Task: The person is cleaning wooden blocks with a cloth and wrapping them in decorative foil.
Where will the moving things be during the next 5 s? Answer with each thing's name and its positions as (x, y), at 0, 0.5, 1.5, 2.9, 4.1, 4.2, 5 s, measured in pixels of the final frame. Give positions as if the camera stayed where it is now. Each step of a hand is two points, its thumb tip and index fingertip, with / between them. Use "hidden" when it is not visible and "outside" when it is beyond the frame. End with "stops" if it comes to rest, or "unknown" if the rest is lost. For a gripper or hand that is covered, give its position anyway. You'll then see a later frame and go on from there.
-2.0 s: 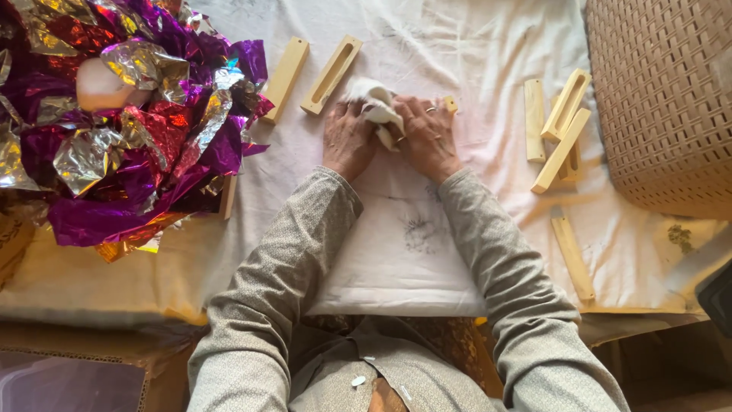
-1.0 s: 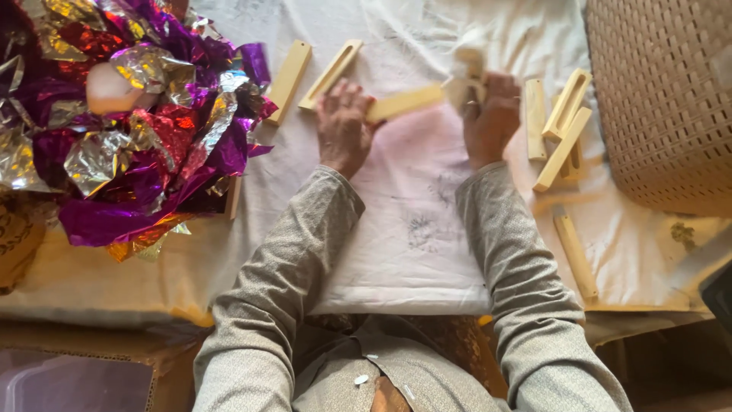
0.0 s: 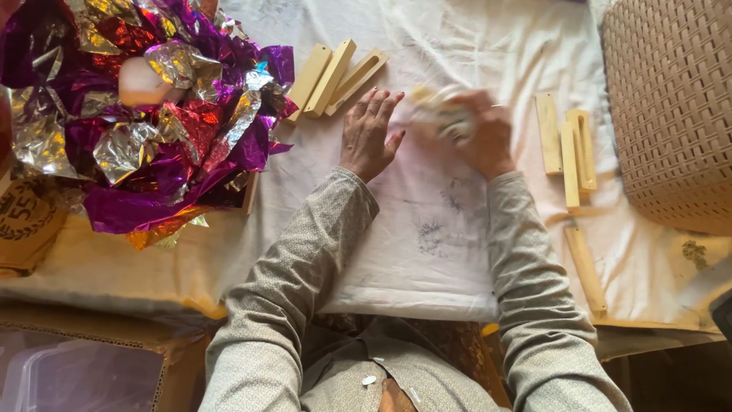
white cleaning cloth: (440, 112) (429, 104) (454, 91) (482, 85) (568, 133) (566, 128) (476, 78)
pale wooden block: (421, 112) (415, 122) (425, 122) (330, 57) (325, 63) stops
slotted wooden block: (570, 165) (570, 165) (570, 165) (570, 165) (574, 170) (571, 168) (444, 142)
left hand: (401, 130)/(399, 95) (408, 139)/(398, 126) (405, 140)/(398, 118) (350, 103)/(328, 68) (408, 149)/(413, 132) (408, 149)/(413, 132) (409, 147)/(402, 110)
right hand: (456, 115)/(462, 99) (451, 101)/(456, 86) (452, 106)/(469, 95) (479, 105)/(496, 96) (556, 156)/(577, 143) (559, 155)/(577, 140) (461, 100)/(479, 97)

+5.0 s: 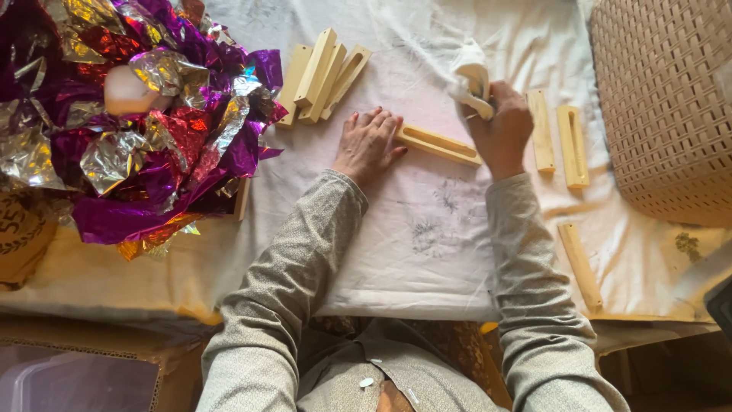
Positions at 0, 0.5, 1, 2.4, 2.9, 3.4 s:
white cleaning cloth: (471, 78) (437, 112) (400, 110) (428, 103) (385, 118) (398, 114)
slotted wooden block: (439, 144) (419, 139) (411, 135) (411, 129) hidden hidden
left hand: (406, 148)/(398, 111) (412, 154)/(389, 133) (399, 131)/(391, 130) (398, 130)/(392, 122) (403, 143)/(394, 119) (395, 128)/(392, 123)
right hand: (457, 100)/(475, 96) (430, 122)/(442, 109) (413, 128)/(420, 105) (427, 123)/(441, 97) (405, 135)/(402, 105) (427, 121)/(435, 108)

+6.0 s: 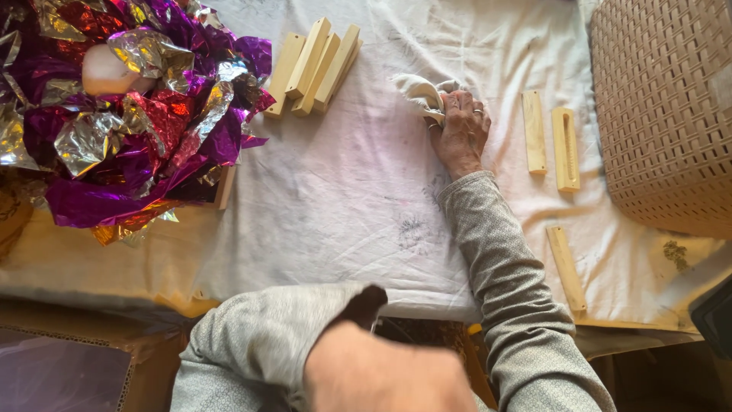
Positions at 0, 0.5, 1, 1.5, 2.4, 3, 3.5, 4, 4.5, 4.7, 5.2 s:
white cleaning cloth: (426, 95) (427, 96) (411, 103) (525, 104) (433, 105) (473, 88) (440, 91) (434, 93) (490, 85) (529, 112) (529, 112)
flat wooden piece with a hole: (534, 132) (534, 132) (534, 132) (489, 129) (412, 124) (421, 111) (410, 114) (422, 125) (435, 117) (418, 99) (413, 113)
right hand: (426, 118)/(445, 95) (435, 113)/(448, 95) (415, 131)/(425, 102) (522, 123)/(544, 108) (426, 117)/(438, 102) (469, 109)/(481, 98) (436, 115)/(445, 103) (434, 113)/(445, 105) (485, 105)/(507, 95) (458, 102)/(504, 68) (432, 118)/(431, 105)

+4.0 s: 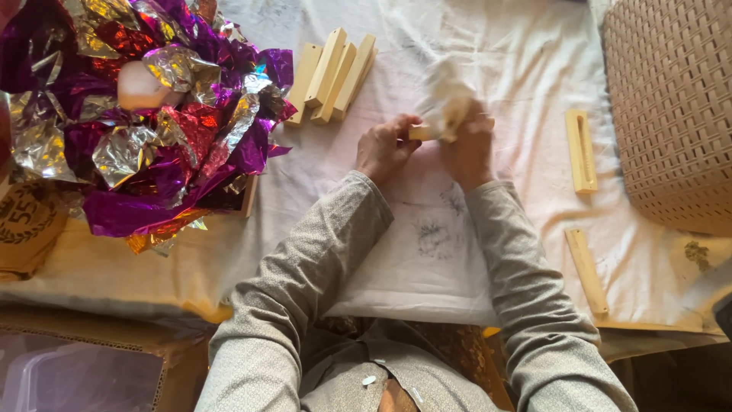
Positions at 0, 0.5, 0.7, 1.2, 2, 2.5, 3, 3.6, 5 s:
white cleaning cloth: (447, 98) (501, 89) (543, 115) stops
slotted wooden block: hidden hidden hidden hidden (356, 69) (424, 111) (430, 120) (418, 135) (414, 102)
slotted wooden block: (355, 74) (355, 74) (355, 74) (355, 74) (355, 74) (355, 74) (355, 74) (355, 74) (477, 111)
flat wooden piece with a hole: (432, 130) (444, 122) (427, 105) (423, 119) (464, 82) (467, 83) (470, 89) (414, 123) (410, 94)
left hand: (415, 138)/(415, 121) (409, 134)/(413, 119) (396, 119)/(397, 102) (384, 104)/(374, 85) (380, 116)/(373, 88) (387, 122)/(402, 110) (390, 134)/(398, 114) (406, 137)/(404, 101) (378, 117)/(374, 97)
right hand: (444, 118)/(455, 110) (494, 109)/(516, 99) (467, 107)/(513, 73) (442, 123)/(441, 111) (477, 102)/(481, 98) (473, 96)/(477, 95) (483, 98)/(486, 100) (435, 124)/(433, 122) (472, 129)/(485, 118)

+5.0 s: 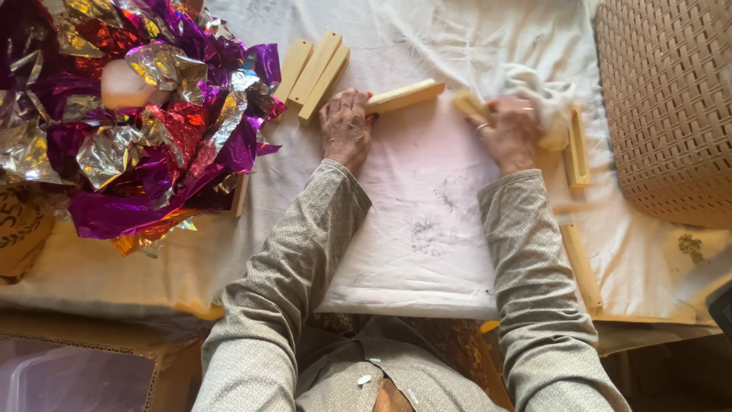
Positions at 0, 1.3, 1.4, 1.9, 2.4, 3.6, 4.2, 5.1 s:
slotted wooden block: (408, 100) (410, 128) (410, 128) (394, 124) stops
slotted wooden block: (471, 108) (512, 131) stops
flat wooden piece with a hole: (404, 92) (409, 121) (408, 121) (395, 117) stops
left hand: (372, 116)/(368, 95) (395, 131)/(387, 109) (396, 127)/(388, 103) (328, 109)/(316, 86) (163, 80)/(122, 66) (109, 31)/(119, 48) (147, 36)/(144, 23) (176, 156)/(145, 161)
right hand: (467, 126)/(479, 115) (423, 132)/(420, 114) (423, 132)/(419, 113) (416, 132)/(415, 111) stops

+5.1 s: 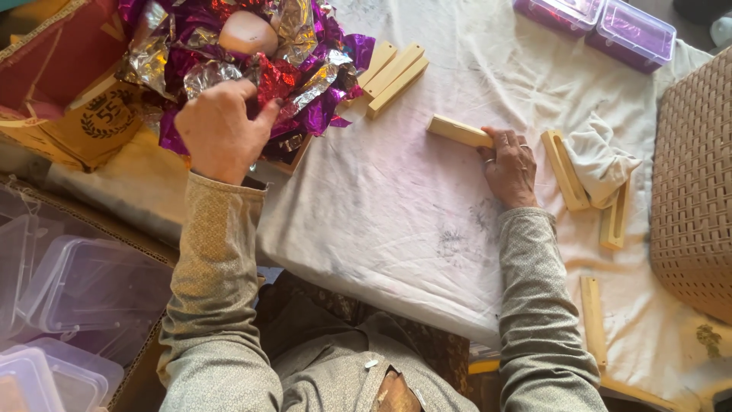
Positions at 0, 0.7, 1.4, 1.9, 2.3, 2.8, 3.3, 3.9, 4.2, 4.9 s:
red and silver foil sheet: (272, 80) (409, 101) (476, 136) (462, 130) (455, 110) (463, 138) (463, 144) (469, 122) (464, 120) (484, 132)
slotted wooden block: (460, 134) (465, 134) (511, 121) (484, 118) (508, 120) (495, 122) (477, 128) (513, 120) (543, 101) (537, 107)
flat wooden piece with a hole: (462, 128) (468, 129) (516, 116) (487, 113) (511, 116) (498, 118) (480, 123) (516, 116) (547, 98) (541, 105)
left hand: (278, 96)/(252, 93) (395, 145)/(384, 134) (467, 165)/(471, 156) (436, 130)/(455, 114) (415, 101)/(419, 72) (446, 138)/(440, 128) (442, 142)/(447, 84) (464, 145)/(467, 126) (453, 173)/(466, 141) (467, 177)/(467, 159)
right hand: (479, 148)/(486, 129) (482, 148)/(489, 129) (530, 144)/(542, 130) (510, 136)/(519, 120) (522, 144)/(535, 130) (511, 142)/(522, 126) (505, 141)/(510, 124) (528, 142)/(543, 133) (547, 132)/(564, 112) (541, 139)/(559, 126)

